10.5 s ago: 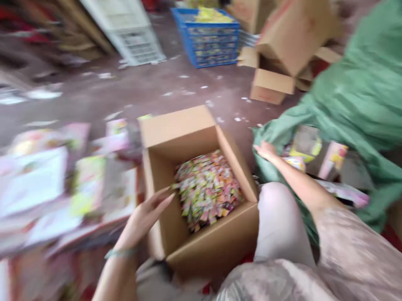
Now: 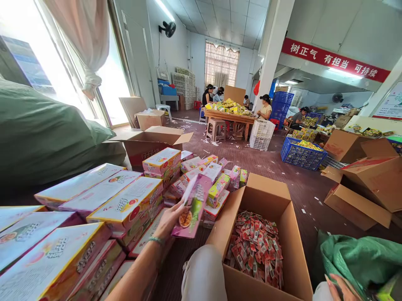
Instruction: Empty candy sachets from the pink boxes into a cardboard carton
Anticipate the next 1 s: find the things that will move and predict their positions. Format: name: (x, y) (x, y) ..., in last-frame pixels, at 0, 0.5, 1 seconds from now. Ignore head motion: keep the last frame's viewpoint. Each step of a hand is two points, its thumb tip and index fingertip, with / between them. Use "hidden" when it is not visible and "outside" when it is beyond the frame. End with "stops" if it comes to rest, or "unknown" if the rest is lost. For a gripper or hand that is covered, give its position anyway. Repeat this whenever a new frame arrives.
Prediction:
pink passion fruit candy box: (192, 206) (257, 267) (256, 273)
left hand: (189, 207)/(190, 201) (255, 274)/(253, 256) (253, 273)/(252, 260)

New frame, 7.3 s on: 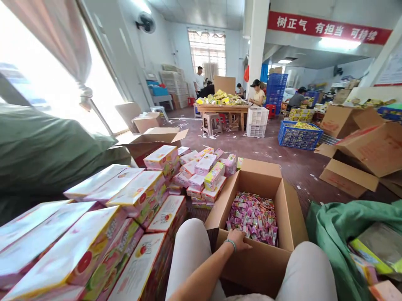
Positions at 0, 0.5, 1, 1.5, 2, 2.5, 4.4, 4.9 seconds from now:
red-pink grapefruit candy box: (141, 268) (141, 268) (149, 263) (151, 255) (155, 255) (162, 229) (245, 204) (247, 194)
left hand: (255, 249)/(247, 240) (151, 237)/(150, 242) (161, 267)/(132, 274) (163, 257)/(134, 270) (166, 265)/(136, 265) (162, 232)/(155, 223) (238, 189)/(238, 192) (242, 192)/(248, 197)

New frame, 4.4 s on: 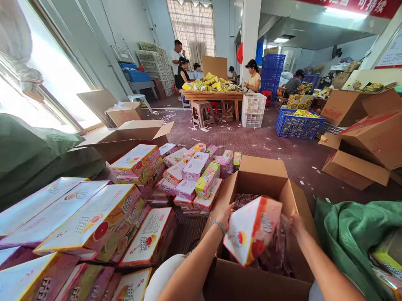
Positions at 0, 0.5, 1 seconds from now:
red-pink grapefruit candy box: (252, 230) (249, 208) (245, 205)
left hand: (240, 201)/(239, 205) (244, 203)/(251, 207) unknown

